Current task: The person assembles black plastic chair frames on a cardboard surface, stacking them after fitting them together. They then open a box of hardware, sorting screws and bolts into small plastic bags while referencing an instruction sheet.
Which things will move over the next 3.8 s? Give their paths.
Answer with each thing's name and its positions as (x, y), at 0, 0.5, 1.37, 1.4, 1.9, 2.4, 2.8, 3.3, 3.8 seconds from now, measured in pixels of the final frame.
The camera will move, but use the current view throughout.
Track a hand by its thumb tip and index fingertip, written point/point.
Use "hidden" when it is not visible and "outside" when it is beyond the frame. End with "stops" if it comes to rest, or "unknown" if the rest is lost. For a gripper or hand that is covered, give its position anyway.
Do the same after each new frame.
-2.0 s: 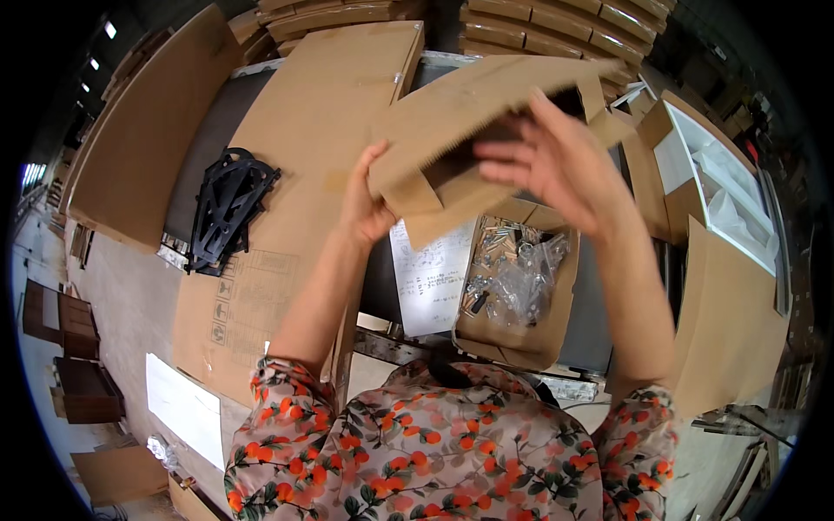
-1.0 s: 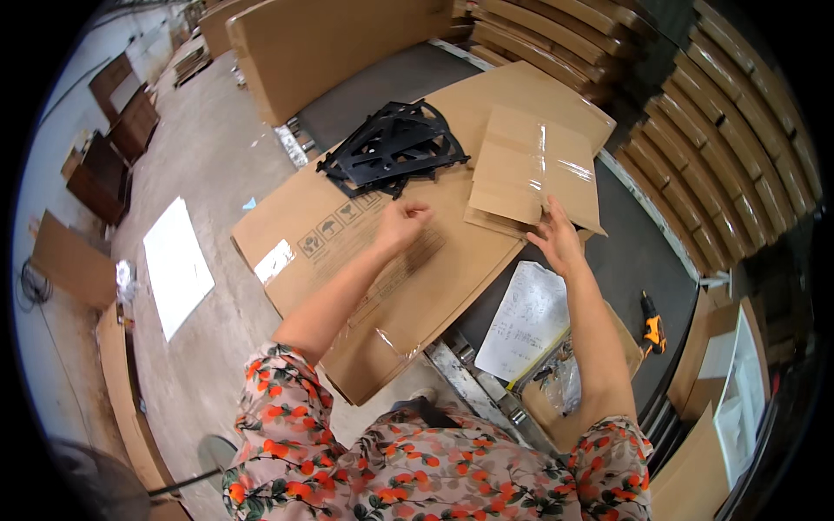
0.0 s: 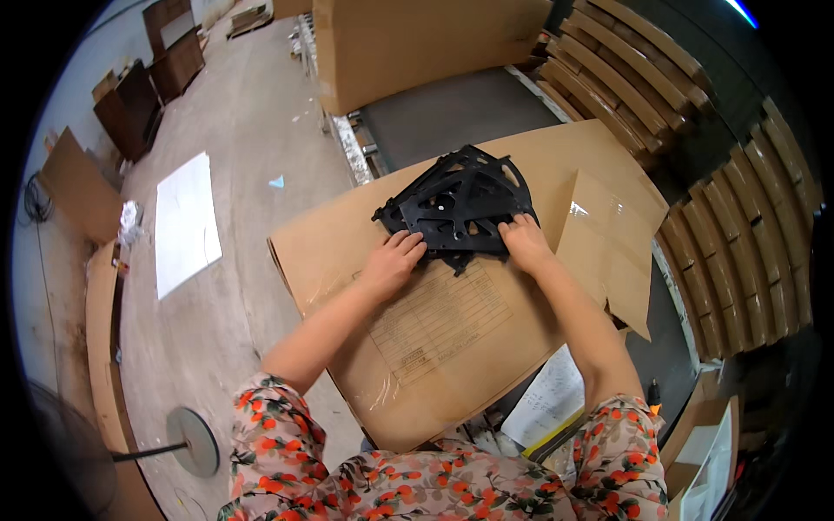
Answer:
black plastic fan-shaped frame: hidden (493, 240) (370, 406) (370, 406) (369, 410) (368, 411) (365, 395) (365, 400) (376, 398)
black plastic fan-shaped frame: hidden (503, 275) (376, 411) (376, 411) (372, 416) (364, 423) (408, 403) (550, 322) (549, 301)
black plastic fan-shaped frame: (459, 208) (424, 297) stops
left hand: (419, 263)/(422, 242) (328, 285)/(338, 270) (313, 390)/(344, 391) (310, 392)/(344, 393) (317, 405)/(358, 420) (317, 406)/(350, 411) (311, 405)/(335, 404) (309, 403)/(325, 406) (325, 408)/(337, 408)
right hand: (512, 247)/(505, 235) (525, 310)/(522, 279) (433, 384)/(435, 374) (433, 386)/(435, 377) (426, 386)/(430, 383) (428, 387)/(433, 385) (479, 360)/(479, 354) (605, 313)/(602, 314) (472, 297)/(492, 277)

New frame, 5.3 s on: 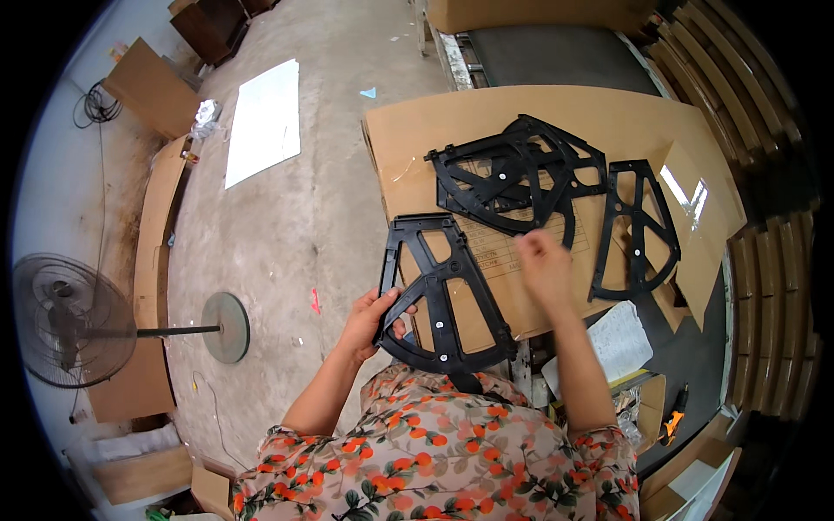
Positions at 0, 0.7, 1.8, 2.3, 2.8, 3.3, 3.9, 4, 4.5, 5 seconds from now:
black plastic fan-shaped frame: (495, 176) (498, 185) (696, 217) (640, 230) (637, 231) (637, 231) (637, 231) (637, 231) hidden hidden
black plastic fan-shaped frame: (511, 195) (511, 195) (511, 195) (511, 195) (510, 194) (506, 196) (669, 226) (660, 227) (642, 230) (642, 230)
black plastic fan-shaped frame: (563, 159) (563, 159) (563, 159) (563, 159) (563, 159) (563, 159) (563, 159) (563, 159) (542, 168) (444, 197)
right hand: (516, 244)/(525, 241) (558, 210)/(555, 218) (716, 240)/(706, 247) (680, 231)/(680, 226) (564, 194)/(575, 175) (565, 188)/(567, 201) (694, 267)/(688, 276) (685, 271)/(680, 279) (546, 210)/(539, 195) (495, 240)/(483, 226)

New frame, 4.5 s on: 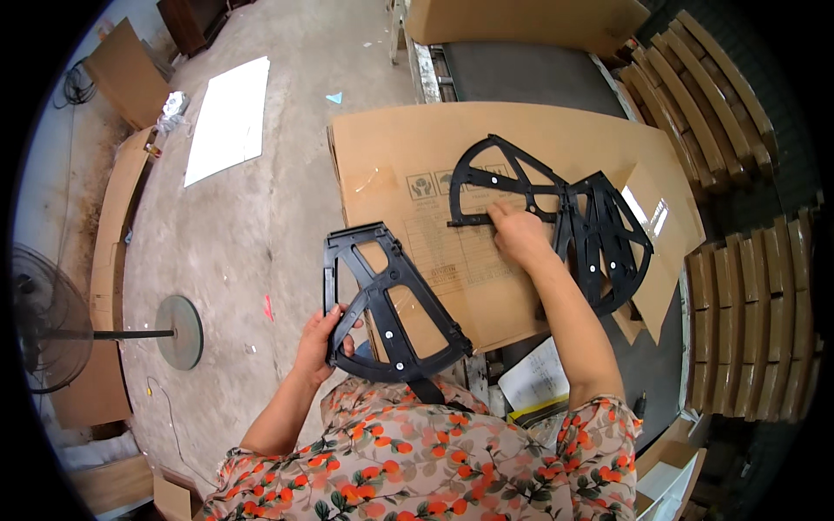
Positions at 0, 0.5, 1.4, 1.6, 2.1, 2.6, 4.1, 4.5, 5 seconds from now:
black plastic fan-shaped frame: (602, 242) (602, 242) (602, 242) (602, 242) (602, 242) (588, 250) (576, 269) (579, 275) (521, 277)
black plastic fan-shaped frame: (502, 185) (411, 210) (384, 305) (388, 303) (415, 242) (406, 236) stops
left hand: (334, 307)/(345, 310) (331, 304)/(346, 308) (323, 288)/(352, 295) (341, 294)/(354, 299) (380, 217)/(381, 234) (507, 250)/(500, 244) (555, 251)/(551, 259) (556, 255)/(548, 263) (481, 260)/(477, 266)
right hand: (502, 225)/(495, 210) (452, 255)/(440, 240) (455, 329)/(440, 317) (445, 323)/(448, 296) (573, 264)/(579, 256) (614, 295)/(608, 304) (595, 310)/(588, 300) (628, 328)/(607, 307) (609, 291)/(567, 292)

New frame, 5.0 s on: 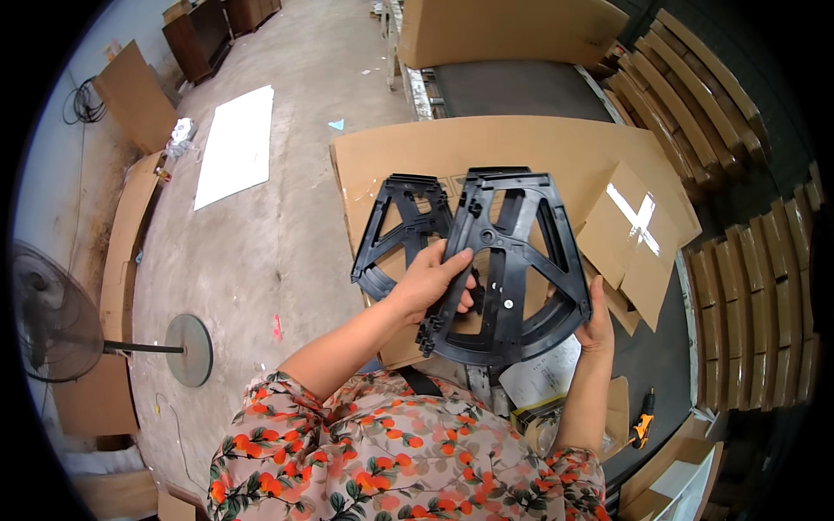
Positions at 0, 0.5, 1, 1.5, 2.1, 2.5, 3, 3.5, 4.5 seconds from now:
black plastic fan-shaped frame: (508, 267) (445, 251) (446, 261) (520, 211) (431, 245) (418, 246) (426, 239) (424, 240) (420, 250)
left hand: (469, 252)/(467, 259) (409, 232)/(406, 244) (423, 244)/(424, 253) (353, 218)/(348, 219) (390, 242)/(372, 241) (388, 247)/(371, 239) (393, 249)/(364, 225) (388, 248)/(367, 229) (385, 248)/(366, 239)
right hand: (595, 275)/(556, 281) (502, 242)/(494, 251) (509, 260)/(498, 272) (575, 222)/(562, 231) (483, 229)/(477, 242) (466, 230)/(461, 243) (474, 221)/(468, 233) (467, 225)/(464, 237) (474, 241)/(471, 260)

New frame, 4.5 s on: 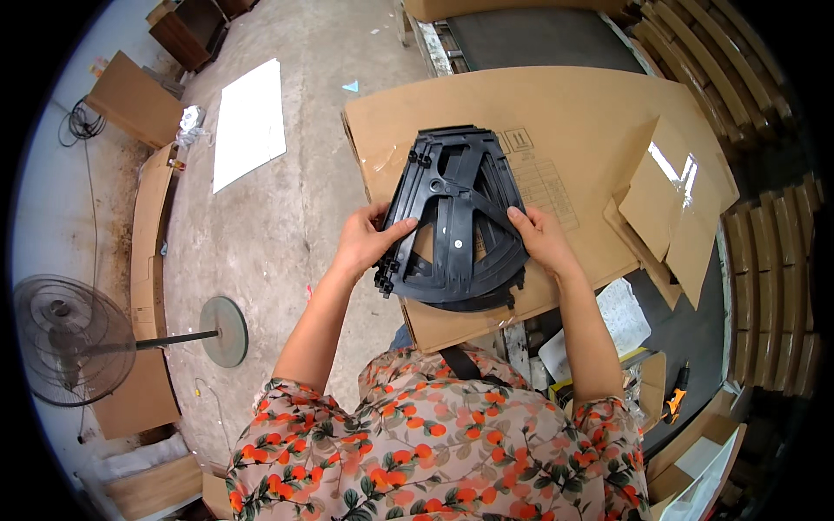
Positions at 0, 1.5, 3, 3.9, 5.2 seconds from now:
black plastic fan-shaped frame: (452, 219) (588, 256) (456, 224) (465, 226) (472, 235)
left hand: (414, 222)/(392, 211) (516, 280)/(535, 283) (413, 233)/(392, 219) (386, 234)/(381, 229) (420, 238)/(397, 240)
right hand: (511, 208)/(508, 228) (550, 252)/(514, 233) (504, 213)/(501, 219) (525, 216)/(517, 223) (503, 228)/(503, 228)

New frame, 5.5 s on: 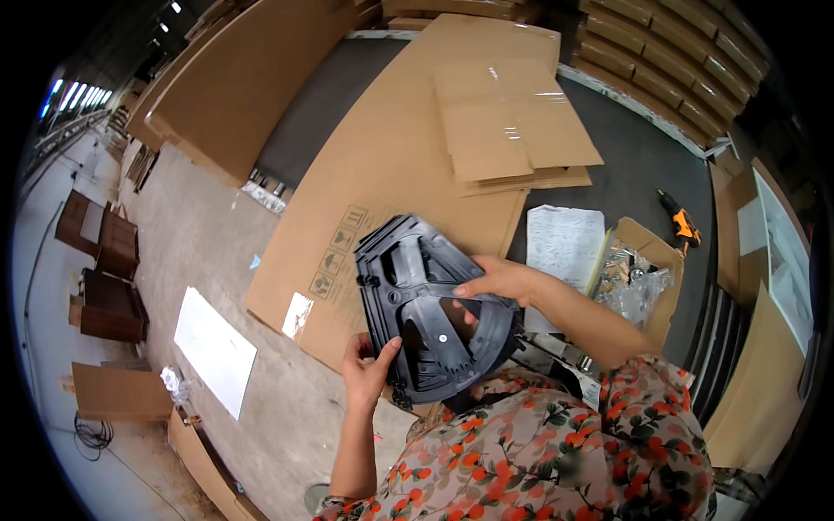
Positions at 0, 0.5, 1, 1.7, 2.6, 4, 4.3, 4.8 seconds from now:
black plastic fan-shaped frame: (433, 310) (556, 298) (559, 261) (538, 254) (518, 227) (526, 222) (528, 224) (528, 207)
left hand: (396, 341)/(380, 337) (520, 293)/(498, 269) (489, 155)/(486, 149) (496, 165)/(490, 150) (514, 175)/(493, 161) (448, 212)/(454, 187) (445, 214)/(450, 183) (438, 212)/(445, 172)
right hand: (460, 293)/(454, 286) (606, 303)/(594, 295) (608, 266)/(595, 260) (579, 250)/(568, 250) (556, 208)/(548, 211) (561, 183)/(570, 175) (585, 256)/(582, 266) (547, 197)/(541, 202)

